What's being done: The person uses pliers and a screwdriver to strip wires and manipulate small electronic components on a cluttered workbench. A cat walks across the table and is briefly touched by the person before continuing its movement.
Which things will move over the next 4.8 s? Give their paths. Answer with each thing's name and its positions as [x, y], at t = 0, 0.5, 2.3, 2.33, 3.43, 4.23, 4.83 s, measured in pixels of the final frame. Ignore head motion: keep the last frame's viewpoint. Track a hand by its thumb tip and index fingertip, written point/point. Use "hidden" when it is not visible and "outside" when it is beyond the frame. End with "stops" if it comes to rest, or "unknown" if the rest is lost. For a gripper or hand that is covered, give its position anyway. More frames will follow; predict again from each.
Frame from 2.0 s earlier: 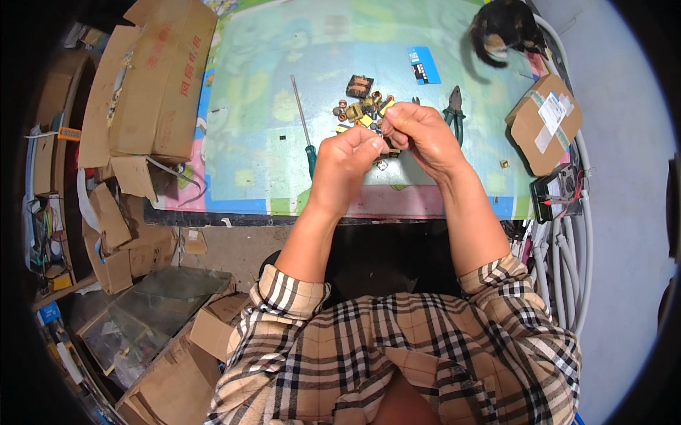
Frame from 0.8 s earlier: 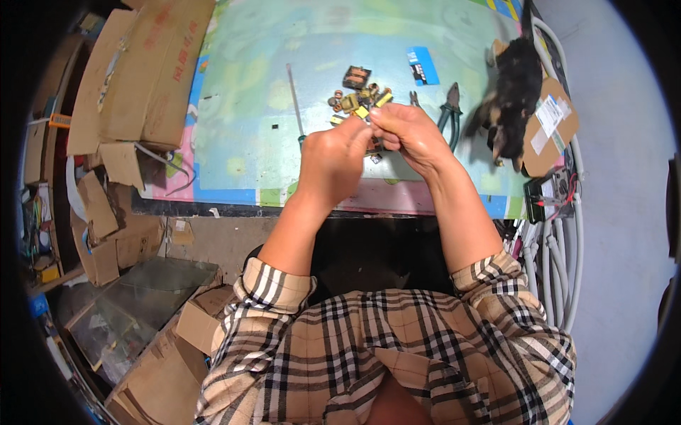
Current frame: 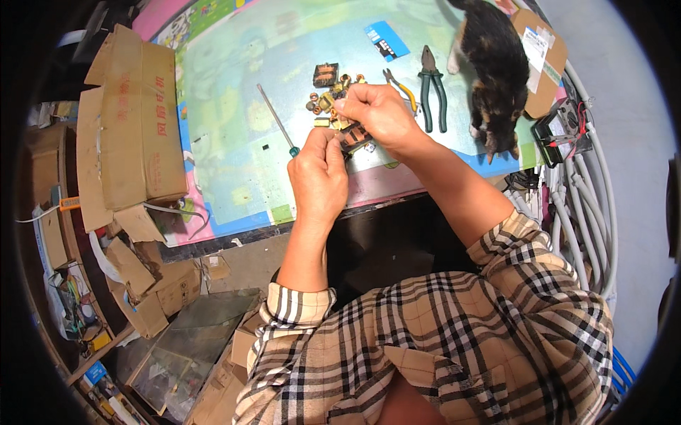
thin copper wire: [338, 117] [332, 129] [330, 121] [332, 120] [321, 127] [337, 117] [339, 117]
left hand: [336, 139]/[342, 139] [318, 141]/[335, 146] [325, 136]/[342, 143] [326, 138]/[344, 145] [315, 133]/[326, 143] [338, 136]/[352, 141] [337, 140]/[349, 142]
right hand: [335, 104]/[343, 118] [330, 108]/[321, 126] [333, 99]/[328, 109] [333, 98]/[328, 108] [324, 119]/[329, 129] [338, 100]/[344, 113] [342, 101]/[349, 111]

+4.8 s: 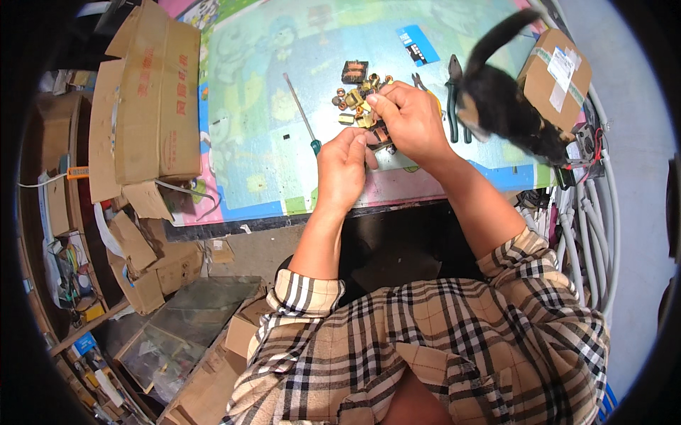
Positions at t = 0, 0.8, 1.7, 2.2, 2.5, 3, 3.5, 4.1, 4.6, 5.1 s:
left hand: [363, 138]/[374, 140] [368, 132]/[382, 139] [354, 127]/[370, 140] [357, 131]/[354, 135] [349, 129]/[345, 143] [353, 124]/[353, 112] [362, 136]/[364, 129] [352, 135]/[359, 134] [374, 153]/[379, 149] [361, 127]/[363, 141]
right hand: [374, 100]/[379, 111] [377, 89]/[377, 100] [378, 80]/[375, 96] [367, 97]/[373, 115] [368, 100]/[370, 119] [371, 98]/[374, 116] [378, 106]/[383, 123] [377, 94]/[387, 102] [385, 106]/[393, 113] [374, 100]/[376, 101]

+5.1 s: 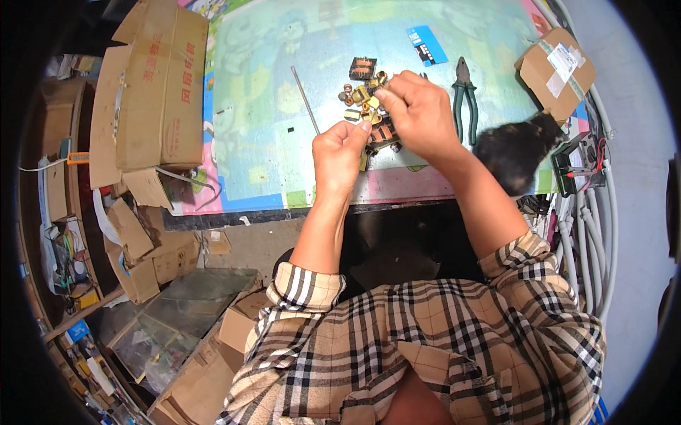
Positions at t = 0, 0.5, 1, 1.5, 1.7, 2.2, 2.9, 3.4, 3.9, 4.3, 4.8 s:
thin copper wire: [373, 104] [390, 86] [376, 97] [378, 100] [373, 97] [386, 86] [402, 91] [389, 86] [397, 86] [394, 81] [382, 102]
left hand: [369, 122]/[371, 137] [368, 126]/[379, 135] [375, 132]/[384, 133] [377, 144]/[383, 143] [369, 134]/[372, 141] [376, 131]/[389, 130] [378, 141]/[387, 156] [368, 133]/[377, 146] [371, 138]/[375, 154] [368, 136]/[376, 151] [368, 132]/[380, 141]
right hand: [384, 96]/[386, 97] [394, 76]/[389, 90] [380, 94]/[387, 104] [381, 102]/[392, 115] [375, 99]/[387, 110] [385, 87]/[390, 105] [411, 67]/[412, 81] [375, 99]/[377, 111] [372, 108]/[381, 122] [383, 92]/[378, 106] [387, 101]/[402, 107]

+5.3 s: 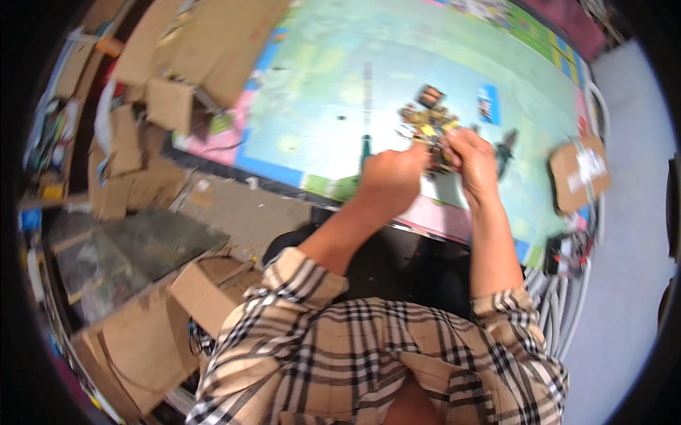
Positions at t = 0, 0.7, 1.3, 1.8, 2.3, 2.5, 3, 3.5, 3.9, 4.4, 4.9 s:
thin copper wire: [445, 136] [461, 125] [449, 134] [456, 124] [461, 126] [456, 132] [447, 136] [459, 125] [469, 120] [468, 112] [470, 112]
left hand: [421, 162]/[417, 164] [424, 156]/[419, 158] [428, 164]/[423, 170] [437, 147]/[423, 160] [434, 142]/[419, 158] [438, 145]/[431, 148] [440, 161]/[436, 160] [435, 150]/[426, 164] [434, 149]/[436, 160] [433, 152]/[438, 166] [430, 150]/[432, 163]
right hand: [450, 131]/[448, 145] [457, 126]/[452, 141] [446, 142]/[452, 159] [452, 128]/[448, 139] [463, 128]/[458, 136] [455, 132]/[453, 141] [444, 136]/[446, 151] [451, 130]/[453, 144] [460, 121]/[452, 129] [448, 129]/[445, 140] [445, 129]/[446, 143]

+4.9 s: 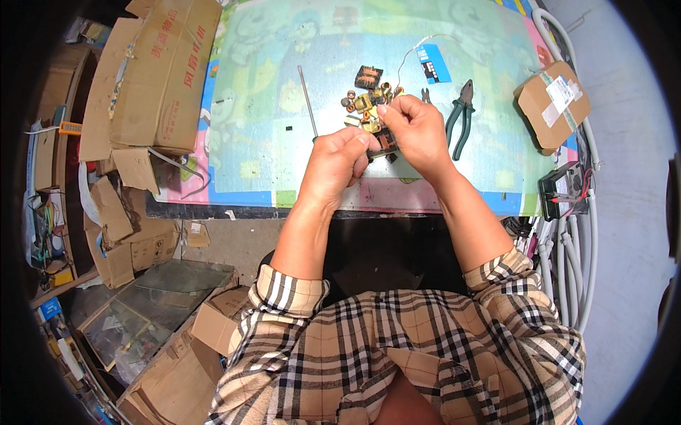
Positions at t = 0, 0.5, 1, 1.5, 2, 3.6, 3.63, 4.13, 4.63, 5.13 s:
thin copper wire: [399, 81] [381, 84] [383, 87] [385, 83] [395, 83] [409, 81] [411, 82] [409, 84] [414, 83] [416, 84]
left hand: [368, 135]/[376, 147] [371, 134]/[384, 143] [375, 136]/[382, 152] [374, 136]/[390, 150] [381, 139]/[393, 146] [360, 133]/[370, 144] [360, 132]/[371, 144] [378, 147]/[389, 148] [370, 143]/[383, 151] [369, 146]/[371, 152]
right hand: [379, 108]/[386, 121] [375, 112]/[380, 129] [379, 116]/[379, 130] [381, 112]/[382, 126] [387, 107]/[387, 122] [374, 118]/[374, 120] [373, 117]/[374, 120] [382, 104]/[389, 120] [389, 98]/[394, 112] [392, 100]/[398, 114]

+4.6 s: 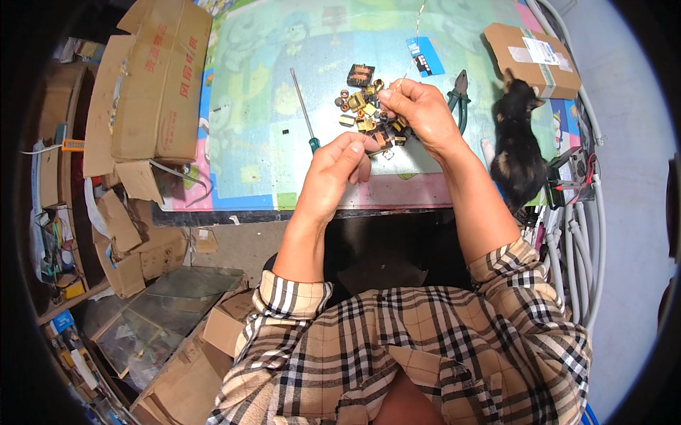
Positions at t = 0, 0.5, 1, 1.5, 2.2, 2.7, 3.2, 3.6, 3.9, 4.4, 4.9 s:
left hand: [363, 141]/[376, 148] [363, 144]/[366, 150] [369, 138]/[377, 153] [366, 139]/[378, 155] [351, 131]/[370, 145] [369, 151]/[372, 158] [358, 165]/[361, 164] [358, 137]/[370, 158] [365, 142]/[371, 162] [368, 138]/[377, 148] [356, 133]/[367, 138]
right hand: [380, 94]/[386, 108] [383, 96]/[390, 110] [375, 104]/[382, 118] [387, 89]/[393, 104] [370, 108]/[371, 118] [374, 109]/[379, 124] [375, 114]/[380, 126] [369, 114]/[372, 127] [366, 117]/[370, 131] [366, 115]/[372, 130] [367, 105]/[367, 121]

